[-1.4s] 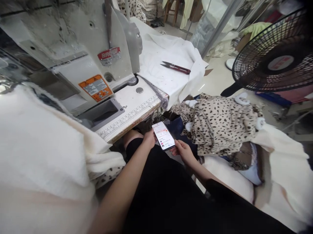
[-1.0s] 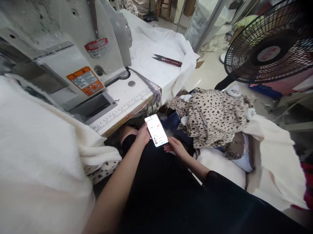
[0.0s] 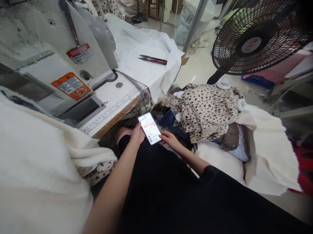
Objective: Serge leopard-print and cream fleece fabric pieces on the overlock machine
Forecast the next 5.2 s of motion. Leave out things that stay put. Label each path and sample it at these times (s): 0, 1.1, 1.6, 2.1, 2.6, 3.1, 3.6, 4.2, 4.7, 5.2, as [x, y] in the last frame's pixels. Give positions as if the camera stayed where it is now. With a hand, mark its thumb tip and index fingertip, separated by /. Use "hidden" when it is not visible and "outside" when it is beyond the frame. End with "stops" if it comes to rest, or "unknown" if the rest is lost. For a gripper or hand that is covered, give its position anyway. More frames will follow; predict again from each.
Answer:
right hand: [159, 136]/[159, 136] [156, 132]/[160, 135] [156, 130]/[161, 135] [156, 133]/[161, 135] [152, 129]/[156, 131] [150, 130]/[155, 130] [152, 127]/[156, 131] [159, 133]/[160, 137] [162, 136]/[159, 137] [162, 134]/[159, 135]

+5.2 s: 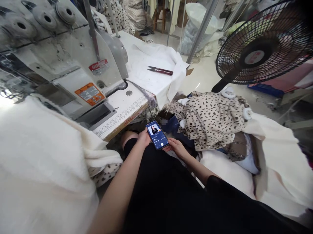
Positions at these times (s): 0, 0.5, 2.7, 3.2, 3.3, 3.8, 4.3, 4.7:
smartphone: [157, 135] [159, 131] [152, 128] hidden hidden hidden hidden hidden
cream fleece and leopard-print garment piece: [46, 164] [46, 164] [46, 164] [46, 164] [40, 167] outside outside outside
right hand: [167, 140]/[164, 141] [167, 133]/[165, 134] [147, 123]/[146, 121] [114, 140]/[108, 133] [82, 140]/[77, 120] [92, 189]/[93, 188] [75, 160]/[67, 137] [76, 183]/[81, 182]

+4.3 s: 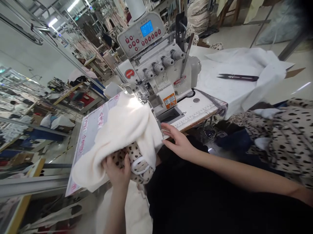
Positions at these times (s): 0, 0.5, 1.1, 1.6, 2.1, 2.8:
cream fleece and leopard-print garment piece: [122, 138] [129, 133] [135, 138] [132, 158] [139, 160] [142, 164]
left hand: [127, 155]/[108, 148] [115, 131]/[115, 120] [112, 162]/[109, 156] [136, 213]/[139, 207] [159, 209]/[166, 204] [166, 223]/[175, 221]
right hand: [164, 141]/[161, 126] [160, 156]/[161, 157] [168, 180]/[164, 175] [166, 200]/[162, 188] [177, 227]/[178, 218] [175, 218]/[179, 225]

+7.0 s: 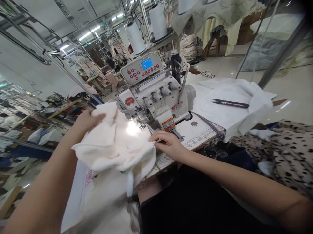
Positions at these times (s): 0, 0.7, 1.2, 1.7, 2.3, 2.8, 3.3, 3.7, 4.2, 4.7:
cream fleece and leopard-print garment piece: [116, 143] [131, 148] [131, 143] [128, 145] [124, 144] [128, 146] [127, 177] [133, 174] [129, 167] [131, 167]
right hand: [156, 145]/[152, 145] [149, 178]/[147, 177] [153, 166]/[152, 168] [154, 164]/[156, 169] [148, 149]/[151, 153] [145, 175]/[143, 170] [149, 207]/[143, 197] [162, 205]/[152, 205] [159, 199]/[154, 186] [158, 194]/[152, 183]

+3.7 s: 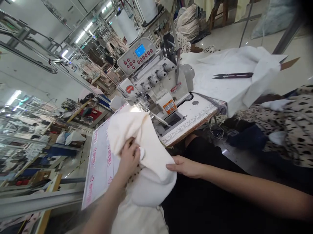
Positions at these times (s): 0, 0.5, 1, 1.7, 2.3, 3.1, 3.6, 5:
cream fleece and leopard-print garment piece: [142, 150] [138, 145] [140, 145] [137, 142] [139, 143] [139, 136] [137, 134] [133, 132]
left hand: [138, 148]/[139, 147] [118, 144]/[109, 140] [118, 124]/[114, 119] [117, 142]/[115, 140] [124, 150]/[127, 145] [154, 155]/[161, 145] [161, 143]/[164, 137] [143, 137]/[145, 132]
right hand: [167, 167]/[160, 170] [165, 165]/[160, 158] [163, 160]/[158, 154] [164, 159]/[159, 157] [164, 155]/[161, 157] [169, 157]/[166, 161] [167, 150]/[169, 156] [158, 156]/[158, 156]

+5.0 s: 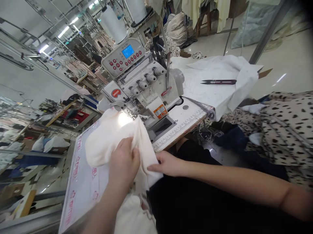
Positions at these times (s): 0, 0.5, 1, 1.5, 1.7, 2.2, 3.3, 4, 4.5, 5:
cream fleece and leopard-print garment piece: [120, 142] [126, 162] [128, 168] [132, 173] [133, 173] [134, 171] [117, 173] [136, 159] [136, 159] [124, 147]
left hand: [132, 147]/[134, 141] [149, 207]/[151, 191] [163, 231]/[172, 229] outside outside [180, 233]/outside unknown
right hand: [149, 167]/[149, 166] [170, 229]/[160, 211] outside outside outside [187, 225]/outside outside [199, 227]/outside [207, 203]/[194, 214] [178, 173]/[173, 179]

